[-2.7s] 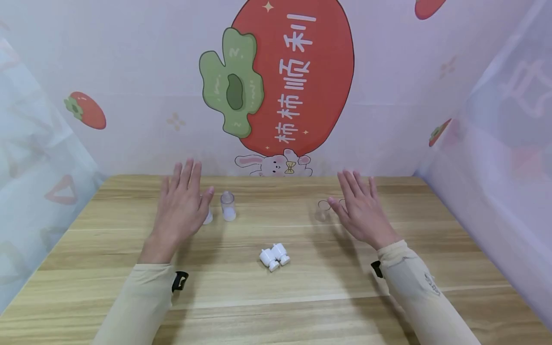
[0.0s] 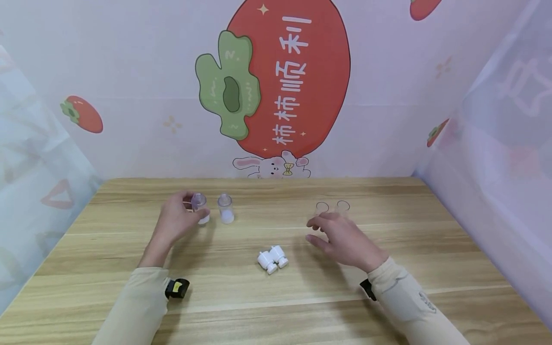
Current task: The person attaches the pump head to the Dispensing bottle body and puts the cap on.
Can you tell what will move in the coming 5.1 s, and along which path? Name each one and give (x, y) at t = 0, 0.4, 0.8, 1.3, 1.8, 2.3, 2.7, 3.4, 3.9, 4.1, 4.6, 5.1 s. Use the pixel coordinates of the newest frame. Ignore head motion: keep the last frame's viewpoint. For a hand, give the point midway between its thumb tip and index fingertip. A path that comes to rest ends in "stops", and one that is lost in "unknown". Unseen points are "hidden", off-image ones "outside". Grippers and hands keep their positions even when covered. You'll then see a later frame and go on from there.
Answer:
clear dispensing bottle body: (201, 208) (202, 197) (207, 191) (219, 191) (235, 197) (246, 201) (247, 202) (248, 203) (247, 204) (246, 205) (248, 207) (249, 208)
white pump head: (279, 256) (279, 256) (279, 256) (279, 256) (279, 256) (279, 256) (278, 256) (280, 252) (284, 245) (288, 240) (294, 229) (299, 219)
left hand: (198, 204) (201, 196) (208, 191) (221, 192) (240, 197) (250, 201) (252, 201) (251, 203) (248, 205) (248, 206) (248, 208) (250, 209)
right hand: (304, 235) (297, 240) (292, 242) (286, 245) (282, 247) (276, 248) (274, 250) (274, 253) (278, 247) (280, 241) (285, 231) (289, 223)

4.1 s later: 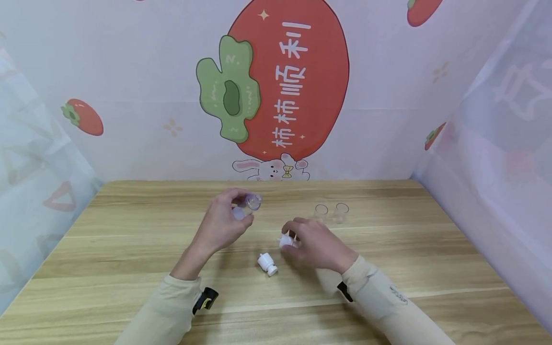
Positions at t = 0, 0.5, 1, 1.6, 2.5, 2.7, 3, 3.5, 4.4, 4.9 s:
clear dispensing bottle body: (247, 207) (248, 209) (250, 210) (252, 213) (259, 217) (260, 218) (261, 219) stops
white pump head: (287, 241) (294, 231) (299, 221) (301, 213) (300, 205) (298, 205) (297, 203) (294, 204) (289, 207) (288, 208)
left hand: (248, 208) (248, 210) (250, 211) (252, 213) (258, 218) (260, 219) (263, 220) stops
right hand: (280, 243) (285, 233) (289, 225) (290, 217) (291, 210) (290, 210) (289, 208) (286, 208) (281, 211) (280, 213)

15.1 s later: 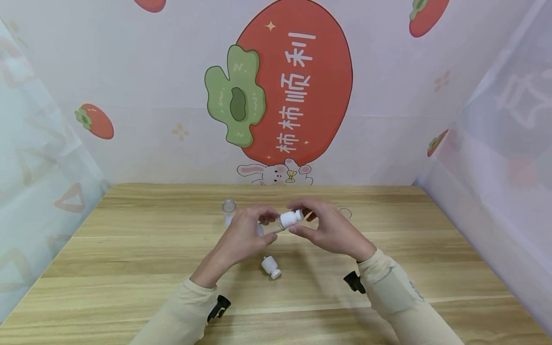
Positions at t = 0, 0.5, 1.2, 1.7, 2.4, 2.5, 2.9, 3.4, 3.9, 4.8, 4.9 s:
right hand: (284, 223) (284, 224) (285, 225) (284, 225) (284, 227) (284, 228) (288, 227) (297, 222) (308, 216) stops

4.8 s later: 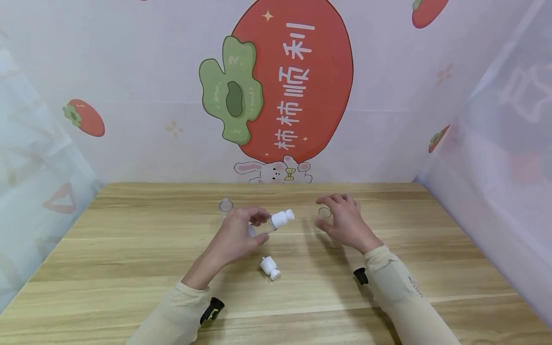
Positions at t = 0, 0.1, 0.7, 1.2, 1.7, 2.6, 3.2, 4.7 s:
clear plastic cap: (323, 216) (323, 216) (323, 217) (322, 219) (320, 217) (313, 209) (308, 209) (300, 212)
right hand: (313, 213) (312, 214) (312, 216) (315, 217) (315, 212) (305, 209) (304, 210) (297, 214)

